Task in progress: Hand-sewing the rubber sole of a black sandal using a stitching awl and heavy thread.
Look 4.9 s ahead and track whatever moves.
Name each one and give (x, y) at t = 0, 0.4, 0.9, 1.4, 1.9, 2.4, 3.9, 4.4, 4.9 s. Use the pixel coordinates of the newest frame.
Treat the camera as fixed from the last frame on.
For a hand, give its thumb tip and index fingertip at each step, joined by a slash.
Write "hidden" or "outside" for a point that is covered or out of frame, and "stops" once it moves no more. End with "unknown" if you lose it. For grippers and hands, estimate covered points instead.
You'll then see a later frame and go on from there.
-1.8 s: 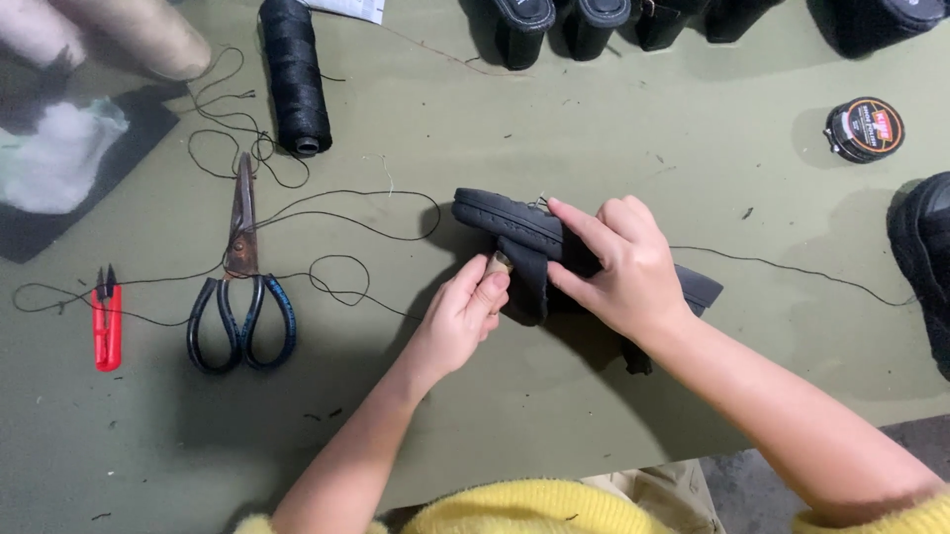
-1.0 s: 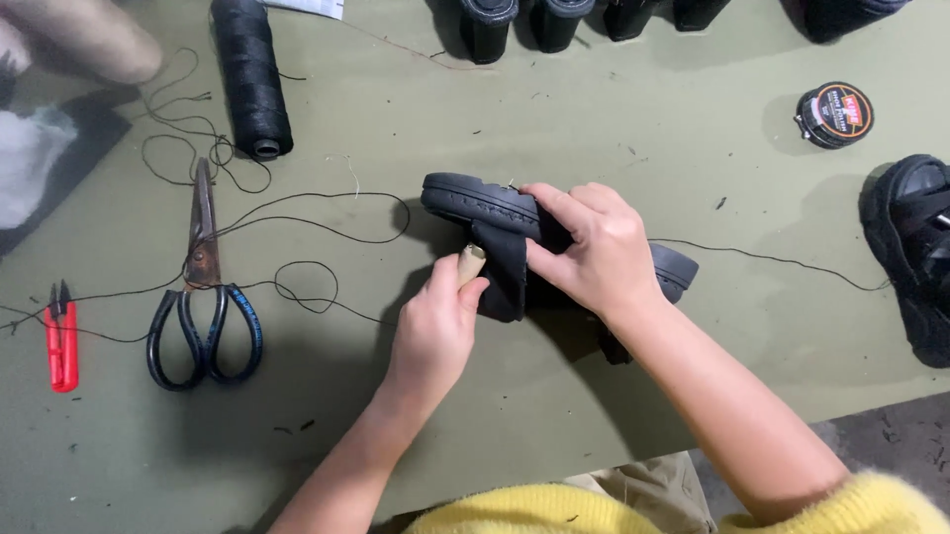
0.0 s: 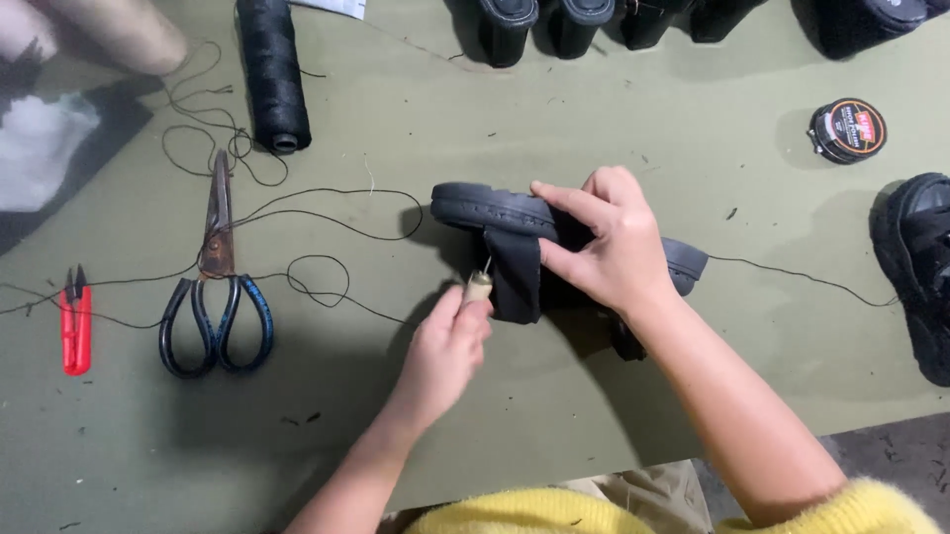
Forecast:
black sandal with rubber sole: (540, 249) (549, 216) (543, 206) (614, 200) (661, 210) (678, 221) (677, 238) stops
wooden-handled stitching awl: (479, 285) (439, 308) (427, 275) (469, 313) (553, 334) (562, 339) (563, 345) (566, 329) (564, 322)
long strand of heavy black thread: (347, 297) (347, 297) (337, 297) (461, 279) stops
left hand: (474, 296)/(484, 307) (438, 315)/(454, 346) (427, 285)/(445, 313) (471, 342)/(454, 327) (550, 359)/(531, 372) (563, 365)/(556, 352) (567, 376)/(579, 365) (562, 355)/(581, 366) (560, 347)/(532, 380)
right hand: (545, 237)/(543, 191) (540, 188)/(545, 139) (559, 199)/(544, 142) (638, 192)/(656, 144) (669, 218)/(711, 167) (696, 227)/(731, 182) (696, 243)/(730, 192) stops

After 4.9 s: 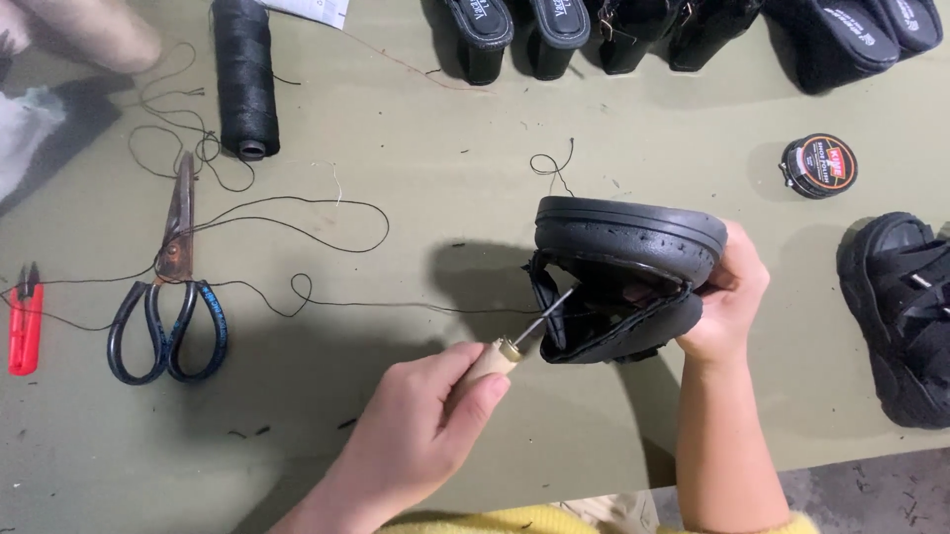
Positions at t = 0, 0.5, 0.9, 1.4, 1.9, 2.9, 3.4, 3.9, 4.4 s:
wooden-handled stitching awl: (503, 353) (499, 372) (485, 379) (498, 366) (505, 376) (467, 342) (467, 309) (473, 307) (486, 320)
long strand of heavy black thread: (401, 304) (401, 304) (401, 304) (401, 304) (401, 304) (426, 304) (510, 331) (515, 330) (521, 344)
left hand: (496, 380)/(466, 411) (491, 392)/(435, 414) (474, 401)/(443, 421) (488, 392)/(487, 378) (494, 403)/(494, 389) (452, 365)/(457, 334) (444, 319)/(445, 332) (438, 317)/(448, 327) (454, 325)/(439, 332)
right hand: (650, 274)/(678, 234) (635, 286)/(675, 234) (661, 274)/(682, 233) (664, 275)/(683, 230) (662, 276)/(683, 226) (655, 281)/(677, 226) (653, 282)/(676, 226) (647, 291)/(674, 227) (645, 295)/(681, 228)

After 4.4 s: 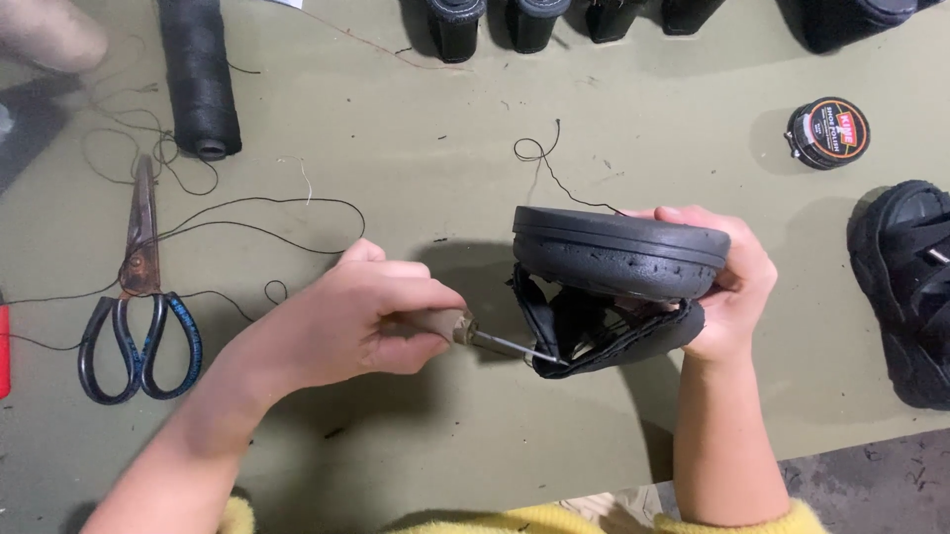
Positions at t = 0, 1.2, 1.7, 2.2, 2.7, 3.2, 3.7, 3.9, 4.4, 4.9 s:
black sandal with rubber sole: (617, 283) (549, 248) (483, 259) (457, 269) (455, 273) (399, 325) (387, 318) (400, 316) (422, 298) (419, 302)
wooden-handled stitching awl: (460, 328) hidden hidden hidden (339, 209) (259, 213) (256, 219) (267, 230) stops
long strand of heavy black thread: (502, 349) hidden hidden (247, 367) (199, 394) (184, 378) (175, 370) (175, 364) (418, 260) (425, 281)
right hand: (632, 292)/(670, 216) (552, 240)/(581, 181) (477, 265)/(459, 192) (498, 332)/(502, 220) (498, 359)/(511, 249) (404, 306)/(400, 236) (385, 272)/(406, 282) (385, 277)/(421, 313) (467, 181)/(474, 246) (467, 294)/(487, 322)

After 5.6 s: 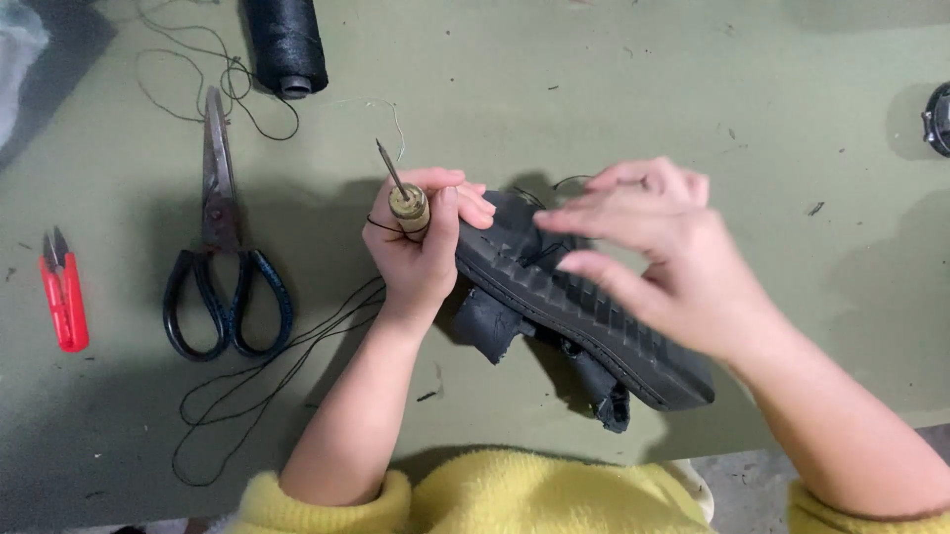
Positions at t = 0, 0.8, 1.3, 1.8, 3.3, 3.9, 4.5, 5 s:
black sandal with rubber sole: (572, 314) (568, 304) (572, 304) (577, 309) (579, 312) (586, 314) (560, 293) (564, 296)
wooden-handled stitching awl: (408, 205) (409, 200) (408, 199) (399, 192) (397, 194) (408, 204) (414, 256) (440, 319)
long strand of heavy black thread: (552, 255) (598, 226) (596, 225) (551, 233) (667, 312) (695, 304) (315, 356) (316, 343)
left hand: (450, 185)/(458, 186) (452, 189)/(463, 190) (449, 189)/(461, 190) (439, 189)/(456, 187) (437, 191)/(453, 186) (449, 192)/(461, 190) (458, 259)/(451, 213) (470, 332)/(471, 328)
right hand: (565, 273)/(544, 227) (686, 165)/(687, 178) (682, 185)/(653, 198) (582, 230)/(575, 202) unknown

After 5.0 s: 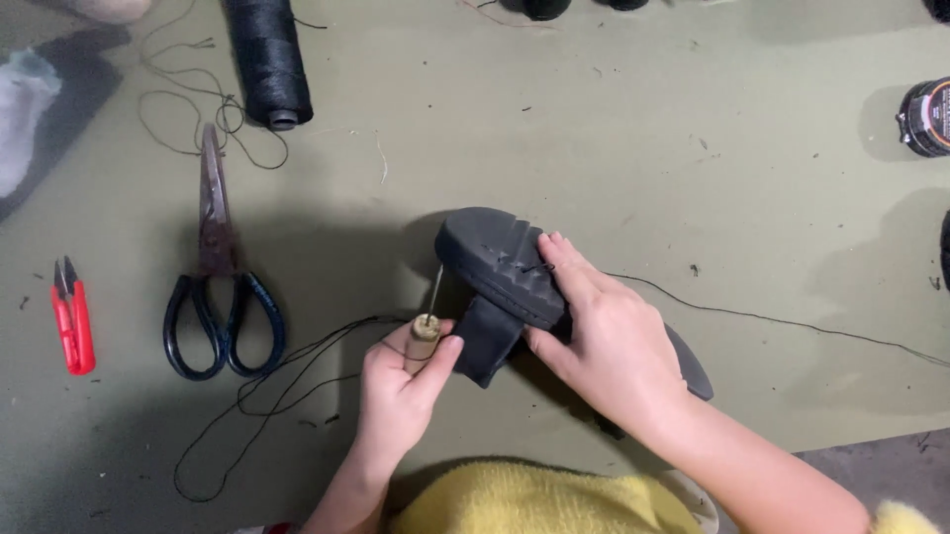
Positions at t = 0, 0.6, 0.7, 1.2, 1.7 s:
wooden-handled stitching awl: (425, 331) (434, 291) (436, 284) (426, 314) (408, 358)
left hand: (454, 342)/(456, 339) (464, 320)/(442, 359) (463, 313)/(454, 335) (446, 325)/(461, 326) (408, 376)/(431, 366)

